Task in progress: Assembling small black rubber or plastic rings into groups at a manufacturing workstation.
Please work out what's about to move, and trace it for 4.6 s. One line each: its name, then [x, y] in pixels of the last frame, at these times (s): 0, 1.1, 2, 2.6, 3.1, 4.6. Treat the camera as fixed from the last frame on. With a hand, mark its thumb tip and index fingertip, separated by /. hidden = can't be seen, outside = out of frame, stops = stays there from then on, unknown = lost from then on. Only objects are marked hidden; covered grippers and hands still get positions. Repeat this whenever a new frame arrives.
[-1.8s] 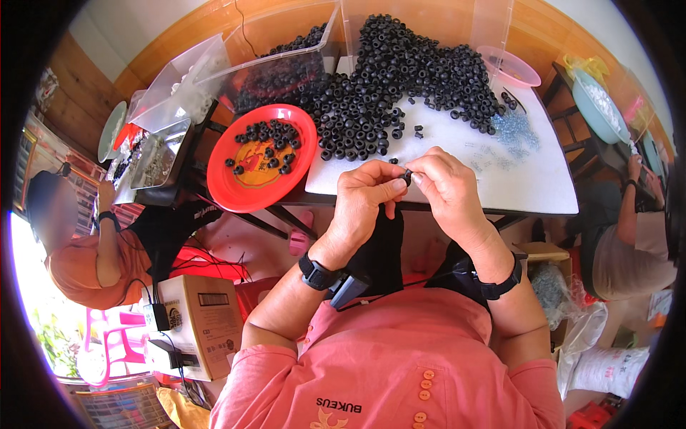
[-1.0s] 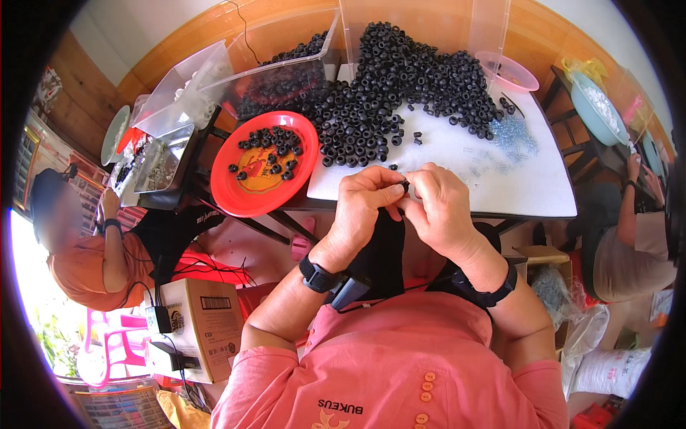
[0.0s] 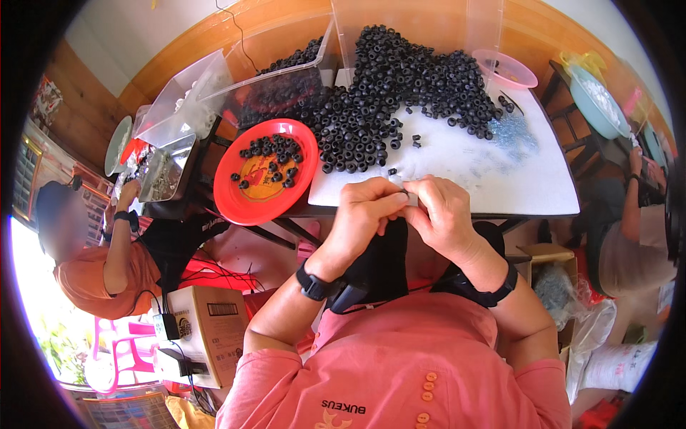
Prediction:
left hand: [401, 195]/[404, 201] [455, 176]/[456, 171] [286, 284]/[336, 321] [392, 152]/[392, 147] [389, 141]/[386, 135] [372, 203]/[382, 202]
right hand: [404, 204]/[411, 194] [493, 181]/[495, 178] [456, 183]/[456, 178] [451, 178]/[451, 174] [449, 180]/[450, 177] [408, 201]/[405, 196]

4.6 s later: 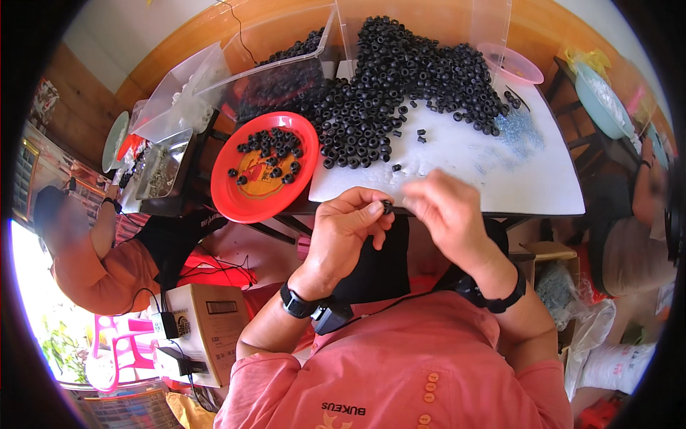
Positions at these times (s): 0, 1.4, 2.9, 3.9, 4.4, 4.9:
black rubber ring: [386, 206] [377, 190] [401, 181] stops
left hand: [376, 201]/[387, 200] [369, 191]/[378, 180] [395, 181]/[399, 177] stops
right hand: [413, 200]/[411, 195] [419, 176]/[413, 172] [407, 175]/[410, 174] [409, 178]/[410, 178] [408, 181]/[410, 180] [415, 185]/[411, 179]

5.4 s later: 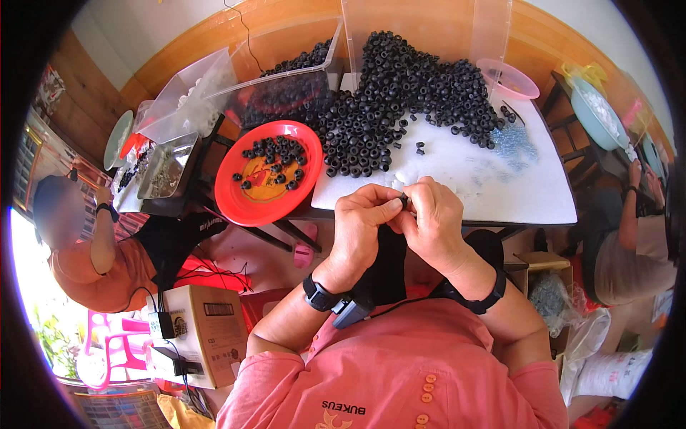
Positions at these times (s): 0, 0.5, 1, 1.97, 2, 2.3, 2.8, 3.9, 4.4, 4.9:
black rubber ring: [404, 201] [410, 213] [405, 216] [405, 195] [405, 194] [405, 188] [405, 190] [410, 189] hidden hidden
left hand: [398, 198]/[401, 196] [403, 211]/[408, 215] [393, 217]/[396, 220] [403, 203]/[408, 196] [404, 206]/[408, 199] [401, 190]/[401, 186] [401, 191]/[401, 188] [409, 194]/[406, 190] [335, 162]/[329, 145] [460, 176]/[463, 172]
right hand: [401, 208]/[407, 198] [408, 220]/[416, 210] [399, 223]/[414, 209] [419, 199]/[417, 193] [419, 199]/[416, 194] [413, 183]/[411, 184] [413, 180]/[412, 181] [421, 183]/[417, 182] [502, 184]/[502, 181] [489, 186]/[491, 184]

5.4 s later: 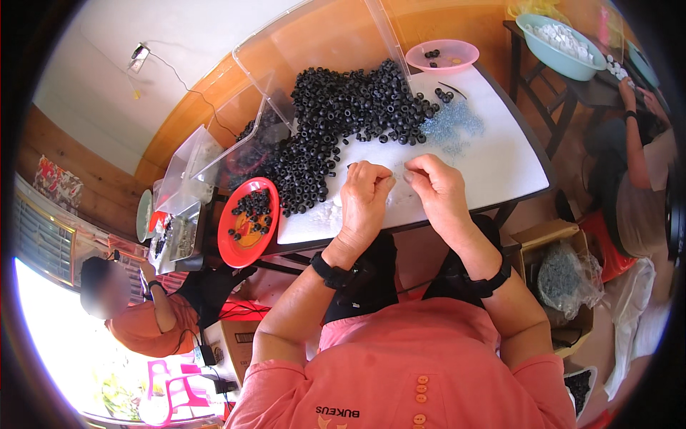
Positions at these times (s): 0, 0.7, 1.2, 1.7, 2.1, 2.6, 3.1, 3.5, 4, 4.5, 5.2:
black rubber ring: hidden hidden hidden hidden hidden hidden hidden hidden [320, 215] [324, 214] [347, 222]
left hand: [390, 181]/[385, 179] [394, 177]/[396, 178] [378, 178]/[385, 185] [398, 181]/[405, 188] [353, 157]/[338, 134] [360, 170]/[351, 151] [357, 192]/[357, 177] [348, 213]/[350, 199] [322, 223]/[318, 210] [327, 218]/[319, 210] [350, 227]/[351, 214]
right hand: [408, 173]/[412, 170] [405, 177]/[413, 175] [410, 180]/[409, 173] [412, 189]/[412, 184] [411, 187]/[415, 183] [409, 189]/[414, 186] [411, 187]/[414, 185] [413, 186]/[416, 185] [413, 186]/[417, 185] [416, 186]/[418, 185] [354, 221]/[353, 214]

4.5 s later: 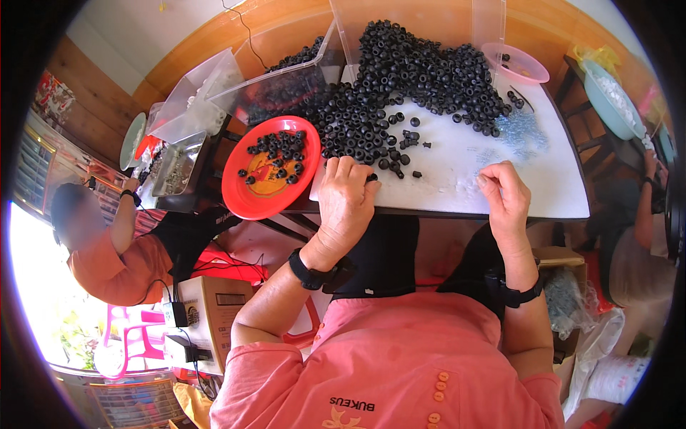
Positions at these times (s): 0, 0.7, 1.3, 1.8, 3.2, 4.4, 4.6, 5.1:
black rubber ring: [372, 178] [406, 194] [400, 188] [395, 188] [391, 186] [404, 182] stops
left hand: [373, 183]/[368, 173] [405, 201]/[409, 187] [394, 190]/[399, 181] [389, 189]/[397, 181] [385, 189]/[393, 178] [398, 184]/[403, 176] stops
right hand: [483, 178]/[487, 177] [416, 195]/[420, 188] [410, 191]/[405, 178] [422, 187]/[419, 181] [437, 172]/[433, 169] [413, 175]/[416, 168] [410, 176]/[414, 170] [407, 175]/[410, 174]

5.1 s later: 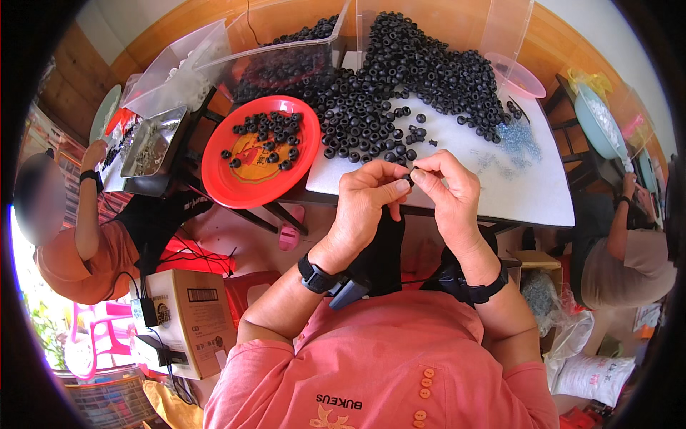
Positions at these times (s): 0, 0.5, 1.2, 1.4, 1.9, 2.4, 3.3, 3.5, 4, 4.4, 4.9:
black rubber ring: [408, 180] [410, 179] [412, 182] [412, 186] [411, 188] [413, 212] [413, 192] [413, 187] [414, 186] [416, 185] hidden
left hand: [406, 180]/[408, 176] [405, 180]/[407, 174] [405, 183]/[408, 177] [405, 186]/[408, 179] [404, 182]/[406, 175] [403, 205]/[405, 213] [406, 204]/[415, 192] [405, 196]/[408, 186] [409, 194]/[415, 184] [413, 192]/[416, 181] [325, 152]/[321, 136]
right hand: [416, 171]/[419, 170] [417, 172]/[422, 169] [421, 181]/[423, 177] [420, 189]/[424, 184] [400, 194]/[418, 187] [399, 217]/[421, 207] [413, 201]/[416, 191] [419, 192]/[419, 188] [427, 185]/[426, 188] [424, 181]/[424, 183] [480, 178]/[479, 174]

